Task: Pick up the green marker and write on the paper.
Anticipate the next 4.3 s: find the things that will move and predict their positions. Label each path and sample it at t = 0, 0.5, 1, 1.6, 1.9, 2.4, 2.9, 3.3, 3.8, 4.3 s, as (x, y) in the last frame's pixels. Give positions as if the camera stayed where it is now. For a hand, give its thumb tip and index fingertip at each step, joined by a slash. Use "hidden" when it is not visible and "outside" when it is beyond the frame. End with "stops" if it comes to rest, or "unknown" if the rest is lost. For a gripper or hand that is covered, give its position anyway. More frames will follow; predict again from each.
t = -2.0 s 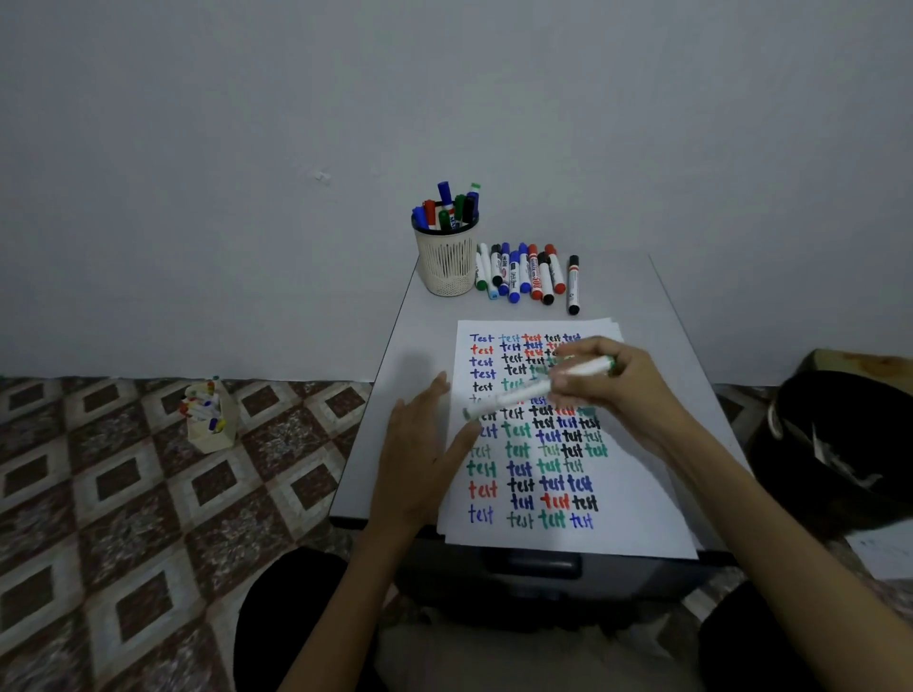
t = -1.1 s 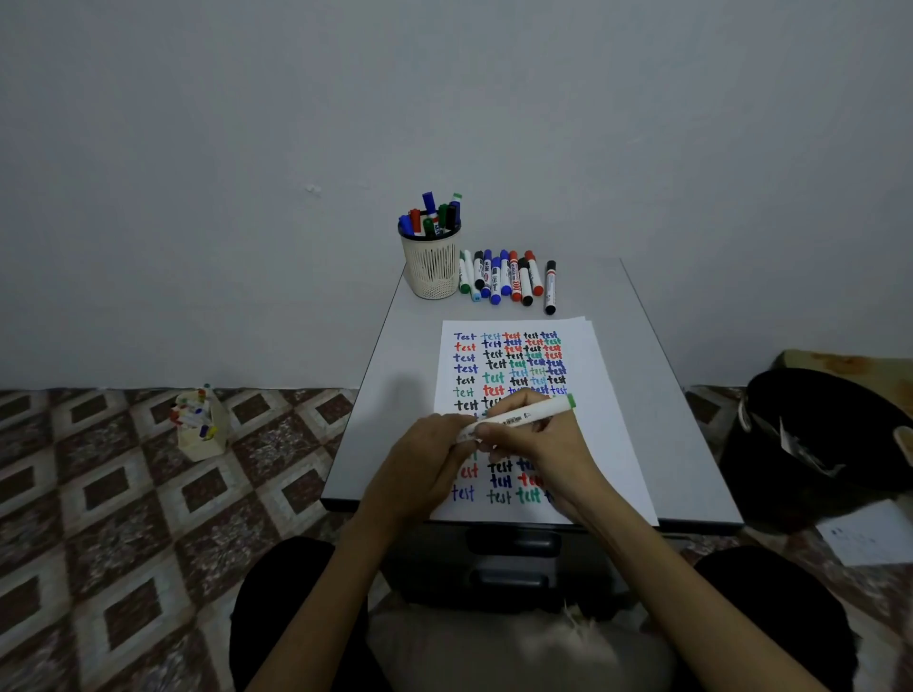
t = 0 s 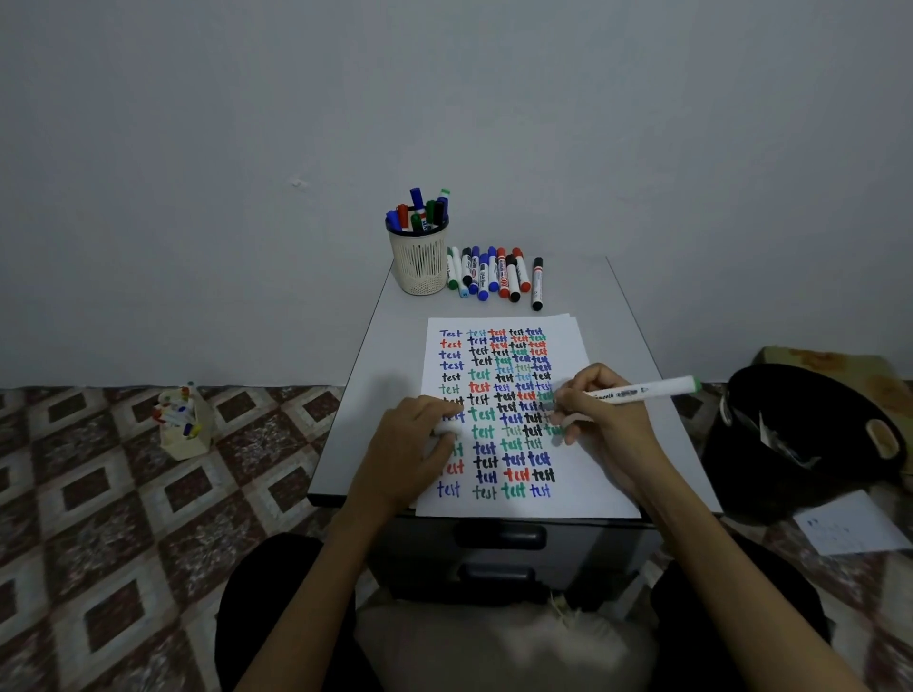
white marker with green end: (632, 392) (615, 388) (609, 388) (614, 387) (614, 386) (620, 386) (619, 385) (643, 397) (544, 408) (503, 412)
right hand: (555, 397)/(568, 396) (552, 403)/(573, 409) (551, 410)/(569, 410) (555, 409)/(571, 409) (554, 412)/(572, 412) (561, 409)/(578, 409) (564, 406)/(578, 408) (566, 375)/(589, 386) (529, 407)/(538, 403) (507, 412)/(506, 406)

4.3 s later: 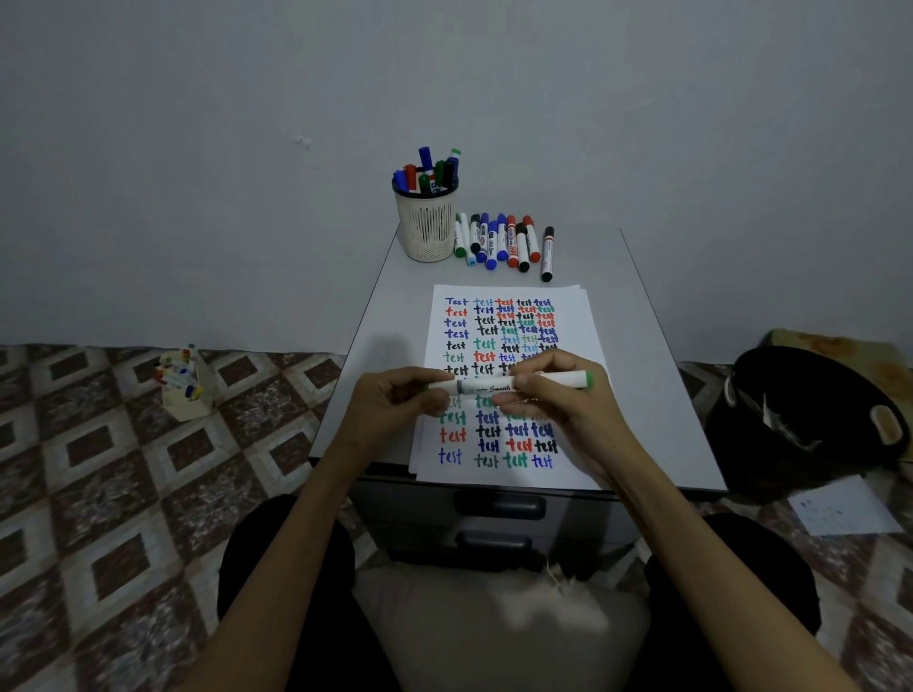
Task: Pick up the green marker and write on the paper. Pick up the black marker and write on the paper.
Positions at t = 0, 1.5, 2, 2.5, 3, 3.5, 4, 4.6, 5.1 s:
white marker with green end: (511, 382) (440, 88) (437, 170) stops
black marker with red band: (548, 253) hidden hidden (574, 226) (488, 368) (490, 361) (491, 356) (619, 366) (619, 380)
left hand: (442, 396)/(447, 372) (436, 371)/(441, 343) (438, 372)/(442, 344) (438, 373)/(440, 345) (469, 385)/(453, 345) (452, 387)/(458, 381) (458, 388)/(458, 366) (437, 393)/(454, 360) (438, 391)/(454, 381)
right hand: (514, 383)/(513, 376) (443, 105)/(455, 19) (505, 151)/(500, 130) (570, 238)/(579, 218) (497, 364)/(506, 344) (451, 372)/(462, 377) (454, 369)/(466, 365) (552, 370)/(578, 379) (559, 392)/(578, 399)

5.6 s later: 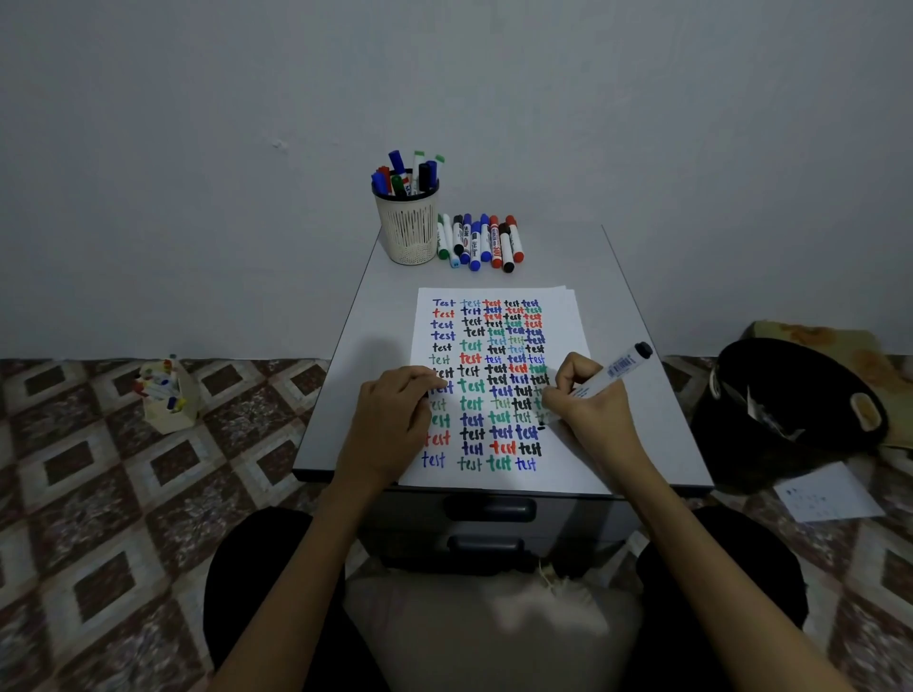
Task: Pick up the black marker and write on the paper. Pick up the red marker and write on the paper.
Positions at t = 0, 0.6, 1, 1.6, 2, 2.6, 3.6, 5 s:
black marker with red band: (602, 380) (607, 379) (611, 379) (622, 375) (617, 375) (560, 373) (492, 397) (410, 91)
left hand: (426, 396)/(440, 385) (424, 400)/(438, 386) (424, 399)/(439, 384) (423, 401)/(438, 383) (426, 398)/(439, 380) (430, 385)/(438, 369) (425, 392)/(436, 386) (476, 481)/(489, 394)
right hand: (547, 393)/(565, 400) (549, 396)/(568, 401) (560, 395)/(576, 402) (568, 392)/(585, 401) (563, 394)/(581, 401) (550, 373)/(546, 363) (502, 400)/(491, 386) (422, 106)/(428, 17)

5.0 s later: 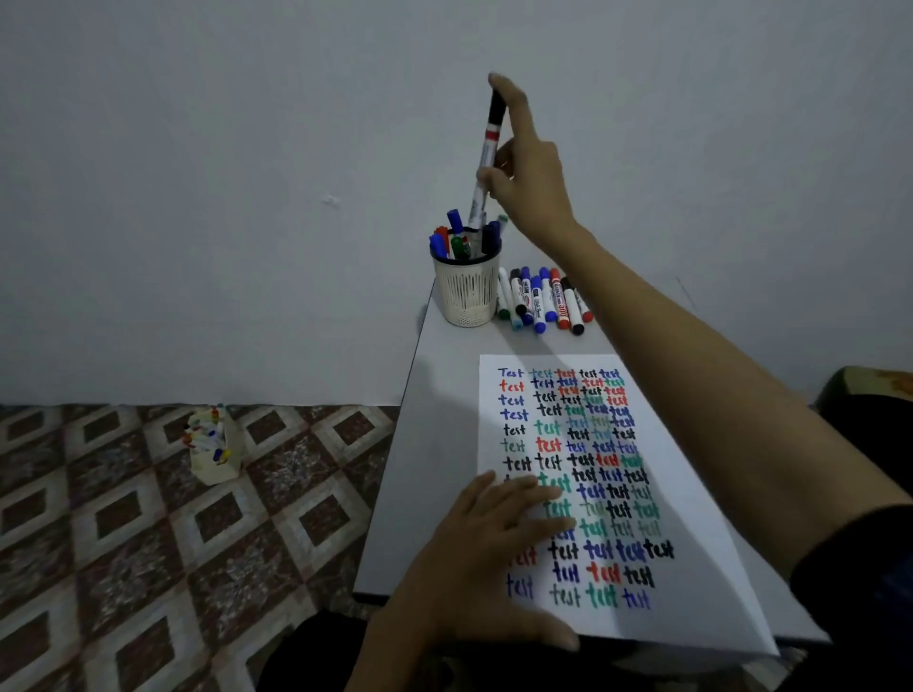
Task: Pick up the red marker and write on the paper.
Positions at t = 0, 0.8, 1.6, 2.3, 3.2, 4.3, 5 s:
black marker with red band: (486, 161) (472, 243) stops
red marker: (583, 305) (586, 297) (624, 392) (594, 525) (720, 511) (727, 520) (741, 522)
left hand: (575, 626)/(582, 506) (587, 607)/(577, 493) (544, 513)/(523, 450) (541, 541)/(536, 529) (575, 579)/(555, 508) (580, 590)/(560, 518) (579, 590)/(558, 519)
right hand: (492, 171)/(502, 80) (589, 332)/(583, 309) (660, 356)/(642, 353) (537, 529)/(552, 515) (635, 464)/(642, 466) (641, 505)/(670, 515) (656, 508)/(684, 520)

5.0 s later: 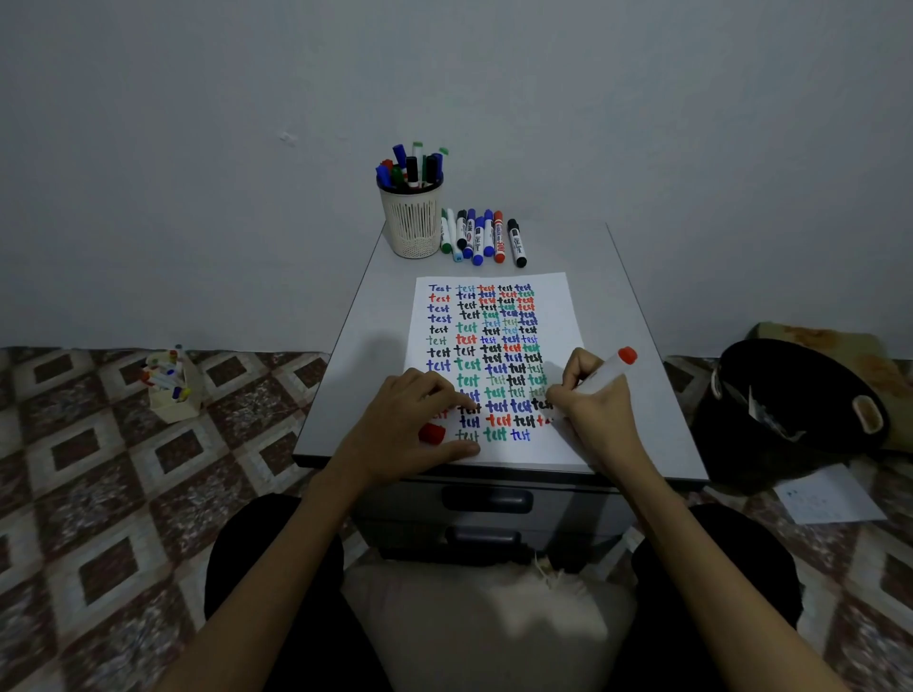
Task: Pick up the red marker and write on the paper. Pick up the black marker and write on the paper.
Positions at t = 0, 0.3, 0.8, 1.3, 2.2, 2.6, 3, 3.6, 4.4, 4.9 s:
red marker: (596, 380) (595, 379) (602, 378) (602, 380) (547, 382) (516, 386) (473, 389) (447, 388) (421, 66) (424, 127)
left hand: (477, 444)/(471, 401) (479, 443)/(472, 400) (478, 442)/(471, 400) (476, 443)/(469, 400) (448, 412)/(447, 381) (438, 402)/(441, 381) (424, 393)/(430, 371) (421, 386)/(428, 372) (435, 377)/(440, 355) (435, 378)/(442, 357)
right hand: (549, 390)/(565, 393) (546, 392)/(565, 395) (552, 387)/(571, 392) (556, 387)/(575, 391) (540, 383)/(548, 374) (514, 391)/(525, 380) (478, 403)/(480, 384) (454, 392)/(444, 395) (430, 84)/outside (420, 141)/(424, 159)

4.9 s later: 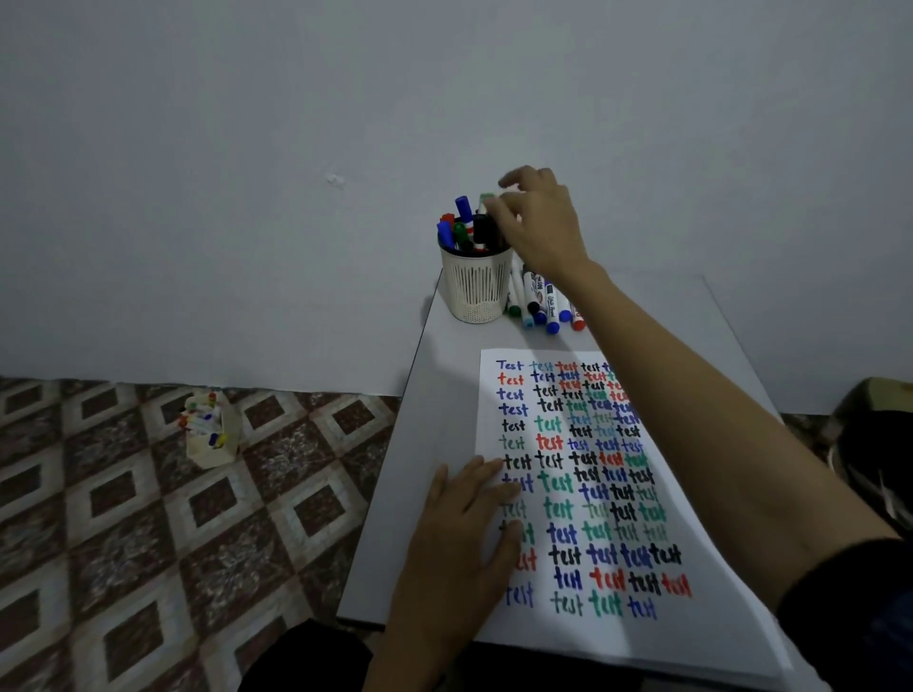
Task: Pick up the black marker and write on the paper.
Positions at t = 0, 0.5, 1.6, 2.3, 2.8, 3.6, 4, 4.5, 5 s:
red marker: (513, 192) (505, 238) stops
black whiteboard marker: (605, 311) (609, 315) (602, 580) (594, 567) (792, 597) (756, 609) (754, 610) (762, 613) (773, 610)
left hand: (521, 516)/(524, 475) (522, 517)/(522, 477) (543, 570)/(537, 540) (536, 562)/(540, 519) (569, 588)/(554, 526) (566, 583)/(551, 523) stops
right hand: (493, 195)/(494, 213) (600, 321)/(597, 313) (537, 560)/(550, 550) (533, 537)/(549, 537) (657, 541)/(677, 540) (648, 571)/(696, 597) (650, 569)/(696, 593) (659, 572)/(703, 600) (668, 570)/(714, 601)

